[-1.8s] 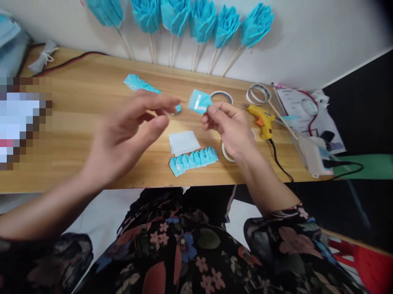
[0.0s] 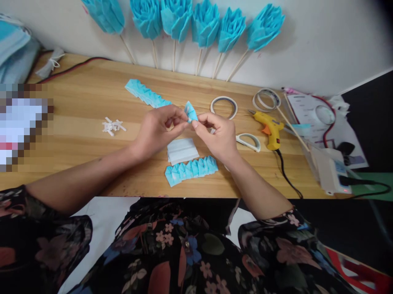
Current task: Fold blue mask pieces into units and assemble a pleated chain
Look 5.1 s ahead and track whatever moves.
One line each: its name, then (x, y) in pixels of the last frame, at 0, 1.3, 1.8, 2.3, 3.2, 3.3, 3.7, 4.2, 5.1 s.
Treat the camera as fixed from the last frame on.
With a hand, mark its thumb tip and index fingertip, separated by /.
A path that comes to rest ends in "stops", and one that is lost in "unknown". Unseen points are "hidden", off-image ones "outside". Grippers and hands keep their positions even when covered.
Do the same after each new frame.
folded blue mask unit: (191, 113) (192, 116) (186, 116) (190, 121) (190, 113) (191, 114) (192, 117) (192, 119) (187, 113)
white tape backing strip: hidden hidden (183, 114) (186, 119) (186, 112) (186, 113) (186, 117) (186, 123) (139, 135)
left hand: (187, 124)/(186, 124) (187, 123)/(182, 127) (194, 123)/(181, 125) (193, 127)/(183, 130) (186, 124)/(184, 127) (185, 124)/(185, 126) (187, 126)/(184, 129) (184, 125)/(183, 131) (106, 113)/(109, 120)

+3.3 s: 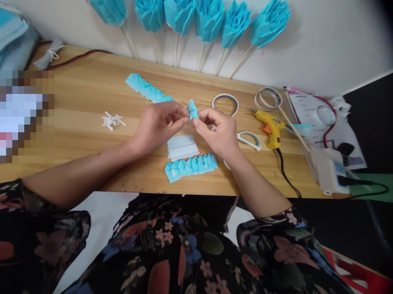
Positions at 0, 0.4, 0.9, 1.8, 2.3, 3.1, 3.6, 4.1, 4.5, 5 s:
folded blue mask unit: (192, 110) (194, 113) (193, 115) (188, 109) (185, 113) (187, 111) (190, 122) stops
white tape backing strip: (188, 109) (187, 114) (187, 119) (139, 130) hidden hidden hidden hidden hidden hidden
white tape backing strip: hidden hidden hidden (185, 108) (182, 112) (184, 109) (188, 120) (188, 119) hidden hidden
left hand: (186, 120)/(186, 122) (188, 122)/(185, 125) (186, 121)/(184, 127) (106, 106)/(109, 114) (152, 158)/(162, 137) (180, 108)/(180, 116) (186, 117)/(182, 124) (182, 109)/(179, 113) (187, 120)/(185, 123) (184, 121)/(184, 123)

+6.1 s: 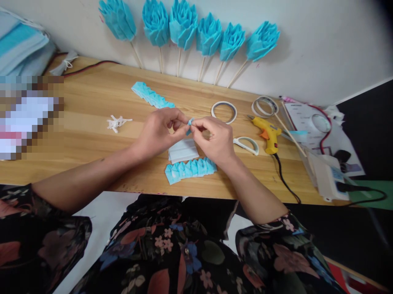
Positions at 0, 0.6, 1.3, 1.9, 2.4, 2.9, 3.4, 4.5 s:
left hand: (185, 127)/(187, 129) (183, 124)/(185, 128) (186, 114)/(184, 114) (192, 127)/(183, 129) (185, 122)/(180, 126) (181, 111)/(175, 121) (188, 122)/(184, 128) (183, 109)/(180, 108)
right hand: (193, 127)/(190, 132) (194, 126)/(190, 130) (195, 121)/(195, 126) (189, 127)/(195, 131) stops

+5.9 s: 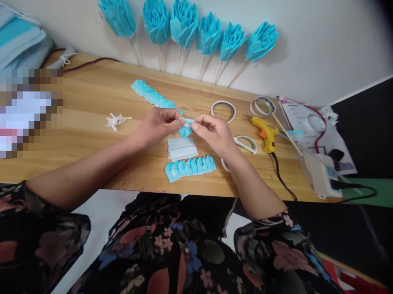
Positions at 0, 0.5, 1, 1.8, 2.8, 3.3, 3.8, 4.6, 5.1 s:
folded blue mask unit: (186, 127) (189, 125) (186, 121) (190, 122) (193, 115) (189, 117) (192, 113) (187, 109) (201, 108)
white tape backing strip: hidden (190, 122) (187, 119) (188, 123) (153, 87) (131, 98) (111, 108) stops
left hand: (187, 122)/(180, 130) (185, 119)/(182, 124) (184, 114)/(179, 119) (188, 124)/(186, 128) (145, 88)/(147, 91) (113, 108)/(107, 112) (177, 112)/(179, 109) (184, 102)/(177, 109) (176, 108)/(177, 110)
right hand: (190, 124)/(194, 131) (194, 125)/(197, 129) (192, 123)/(193, 129) (192, 126)/(192, 131) (198, 116)/(199, 122) (195, 118)/(195, 123) (197, 119)/(198, 120) (205, 108)/(196, 114) (210, 106)/(208, 112)

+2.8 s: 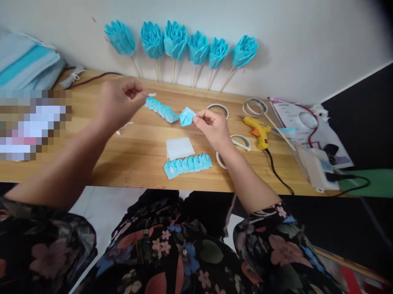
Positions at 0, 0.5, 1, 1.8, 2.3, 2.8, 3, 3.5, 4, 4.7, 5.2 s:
folded blue mask unit: (187, 117) (184, 119) (186, 115) (182, 111) (195, 110) (189, 127) (179, 125) (175, 122) stops
white tape backing strip: (151, 95) (133, 105) (114, 115) stops
left hand: (144, 95)/(146, 98) (116, 114)/(111, 118) (173, 114)/(174, 112) (178, 105)/(173, 112) (172, 112)/(173, 113) (161, 123)/(168, 128) (160, 123)/(170, 126) (164, 121)/(169, 127) (163, 122)/(169, 127) stops
right hand: (192, 118)/(194, 123) (189, 119)/(190, 124) (190, 120)/(192, 121) (197, 110)/(190, 116) (201, 108)/(201, 113) (192, 122)/(193, 127) (182, 123)/(182, 125) (179, 119)/(178, 121) (180, 117)/(178, 121) (182, 111)/(178, 116) (186, 116)/(175, 121)

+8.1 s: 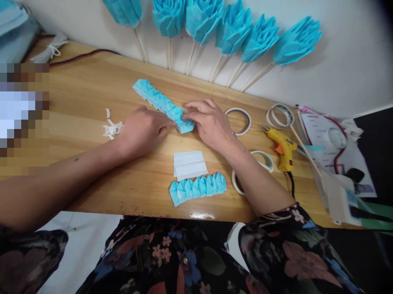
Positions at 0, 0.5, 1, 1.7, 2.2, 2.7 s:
left hand: (163, 125)/(175, 125) (159, 120)/(172, 122) (162, 121)/(170, 123) (158, 116)/(167, 117) (167, 129)/(182, 128) (172, 134)/(180, 137)
right hand: (196, 117)/(181, 119) (191, 119)/(175, 115) (193, 114)/(179, 106) (201, 111)/(184, 102) (220, 135)/(197, 128) (208, 135)/(192, 135)

